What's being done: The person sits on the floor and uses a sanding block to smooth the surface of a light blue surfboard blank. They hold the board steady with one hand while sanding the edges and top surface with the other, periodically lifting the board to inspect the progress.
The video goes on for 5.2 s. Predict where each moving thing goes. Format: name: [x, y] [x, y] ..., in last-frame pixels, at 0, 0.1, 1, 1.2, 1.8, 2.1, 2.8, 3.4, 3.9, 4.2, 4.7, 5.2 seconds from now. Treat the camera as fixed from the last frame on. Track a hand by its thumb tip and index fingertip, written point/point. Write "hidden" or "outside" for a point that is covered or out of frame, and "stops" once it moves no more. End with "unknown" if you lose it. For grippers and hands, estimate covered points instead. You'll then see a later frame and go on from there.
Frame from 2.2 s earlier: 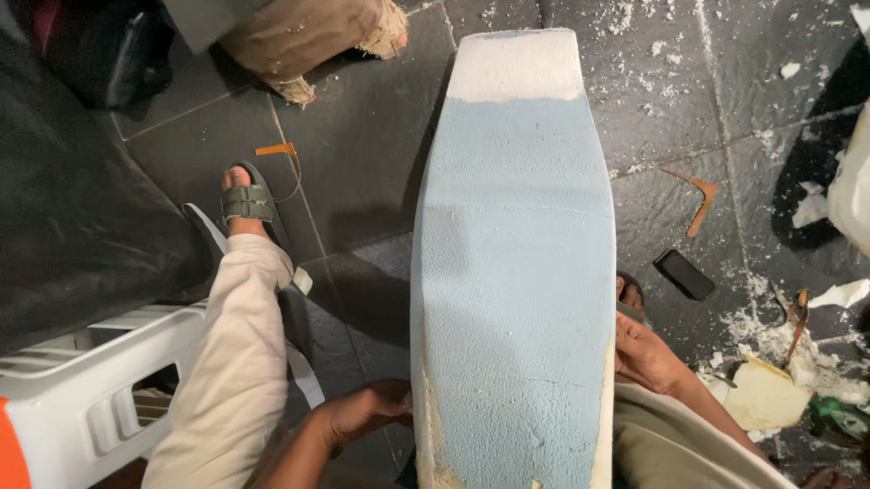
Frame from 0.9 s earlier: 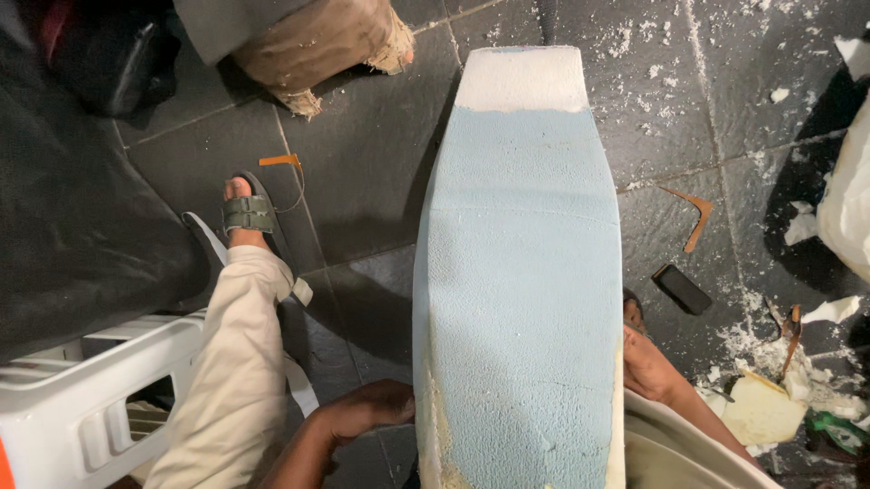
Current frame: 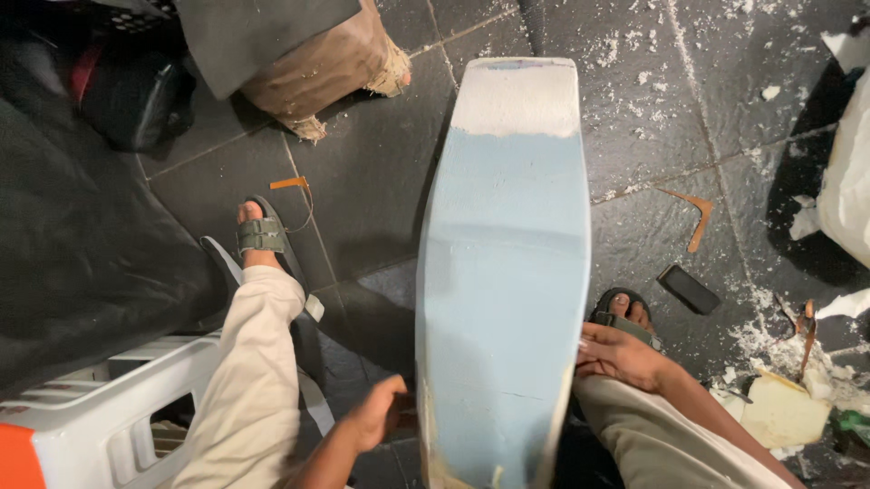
light blue foam board with a white tip: [503, 278] [493, 276] [494, 268] [499, 279] [502, 300] [498, 299] [493, 298] [490, 294] [517, 294] [537, 293] [527, 299] [523, 303]
black sanding block: [688, 289] [688, 289] [694, 253] [698, 210] [681, 187] [671, 193] [685, 194] [655, 200] [765, 214] [748, 227] [711, 210] [669, 232]
left hand: [411, 396]/[421, 406] [403, 353]/[421, 364] [596, 174]/[563, 109] [628, 236]/[615, 162] [641, 275]/[646, 206] [640, 272]/[645, 204] [637, 273]/[643, 204] [636, 273]/[637, 204] [644, 260]/[635, 201] [667, 234]/[675, 183] [614, 325]/[641, 269] [606, 324]/[632, 280]
right hand: [580, 353]/[560, 340] [562, 354]/[546, 336] [679, 258]/[698, 247] [692, 220]/[710, 204] [669, 207]/[695, 195] [659, 210]/[681, 204] [673, 210]/[699, 199] [650, 219]/[669, 201] [750, 220]/[750, 208] [738, 251]/[759, 218] [738, 233]/[710, 208] [698, 251]/[664, 251]

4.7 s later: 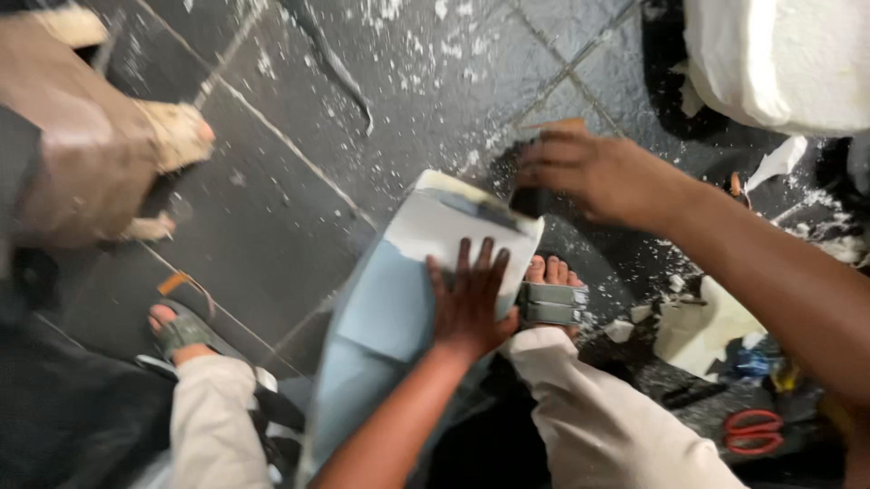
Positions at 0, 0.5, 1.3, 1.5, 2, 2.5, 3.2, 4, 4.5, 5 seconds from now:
light blue foam board with a white tip: [405, 340] [402, 346] [397, 342] [397, 345] [396, 346] stops
black sanding block: [527, 185] [513, 206] [505, 216] [507, 208] [506, 215] [533, 221] [533, 245] [521, 251] [533, 223] [536, 201]
left hand: [514, 314]/[509, 254] [505, 318]/[505, 269] stops
right hand: [569, 196]/[521, 188] [554, 216]/[514, 237] [543, 226]/[504, 244] [559, 208]/[497, 230] [544, 210]/[496, 234] [561, 234]/[520, 233] [530, 287]/[531, 226] [530, 285]/[521, 230] [556, 254]/[529, 207] [571, 237]/[538, 205]

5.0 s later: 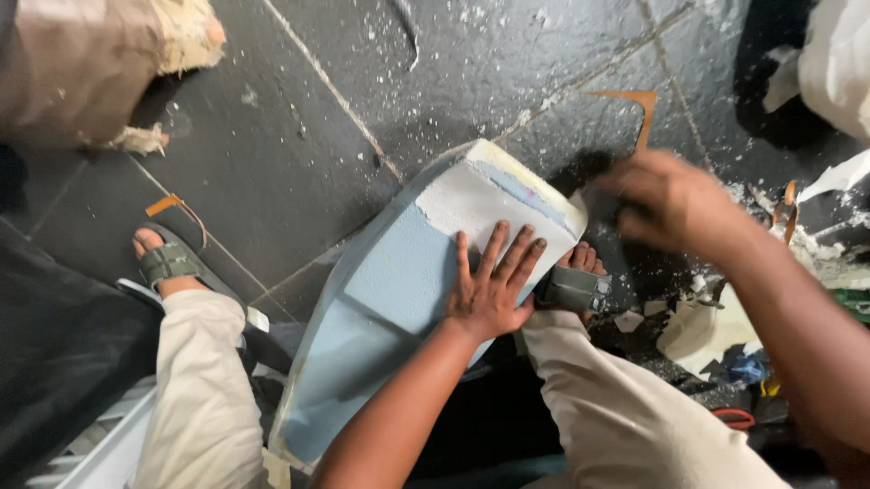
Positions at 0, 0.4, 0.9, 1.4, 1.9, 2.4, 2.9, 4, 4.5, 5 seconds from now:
light blue foam board with a white tip: [408, 310] [415, 311] [418, 314] [421, 314] [420, 314] [420, 314] [419, 314] [417, 314] [415, 315] [454, 308]
black sanding block: [605, 183] [680, 162] stops
left hand: [540, 303]/[544, 249] [533, 298]/[553, 248] [536, 298]/[556, 248] [542, 298]/[557, 248] [538, 298]/[556, 249] [545, 296]/[555, 248] [544, 298]/[555, 248] [539, 297]/[552, 248] [538, 296]/[551, 247] [583, 274]/[605, 231]
right hand: [628, 229]/[601, 188] [597, 221]/[598, 205] [618, 196]/[609, 205] [585, 222]/[585, 215] [626, 199]/[633, 185] [588, 232]/[596, 225] [597, 235]/[597, 233] [601, 241]/[588, 224] [576, 264]/[574, 246] [667, 211]/[696, 177]

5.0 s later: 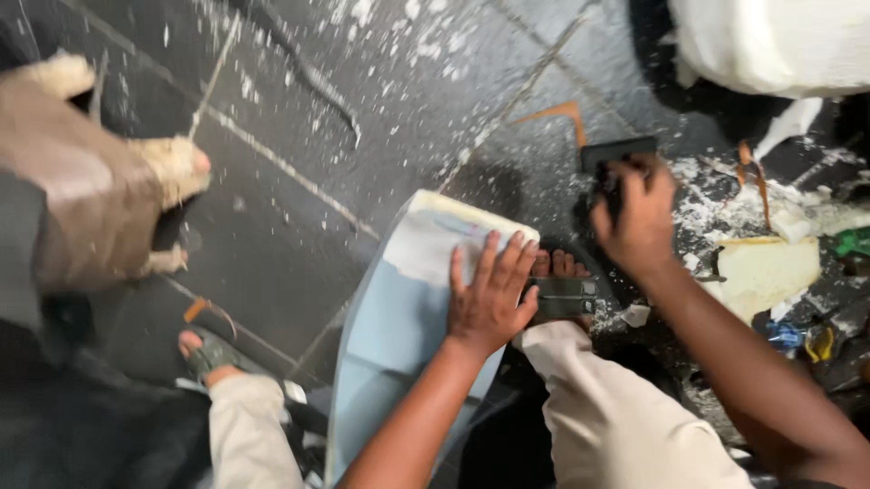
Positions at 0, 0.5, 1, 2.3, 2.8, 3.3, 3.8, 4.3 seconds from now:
light blue foam board with a white tip: [421, 353] [456, 369] [455, 372] [454, 375] [434, 388] [427, 372] [369, 411] [274, 467]
left hand: [536, 291]/[536, 248] [545, 306]/[557, 264] [437, 226]/[418, 196] [464, 239]/[432, 201] [381, 381]/[331, 360] [371, 315]/[357, 294] [314, 372]/[277, 335] [180, 442]/[148, 396]
right hand: [606, 209]/[615, 174] [577, 230]/[576, 210] [542, 231]/[526, 245] [518, 284]/[529, 224] [520, 299]/[549, 241] [500, 323]/[517, 273] [423, 335]/[427, 258] [200, 435]/[121, 323]

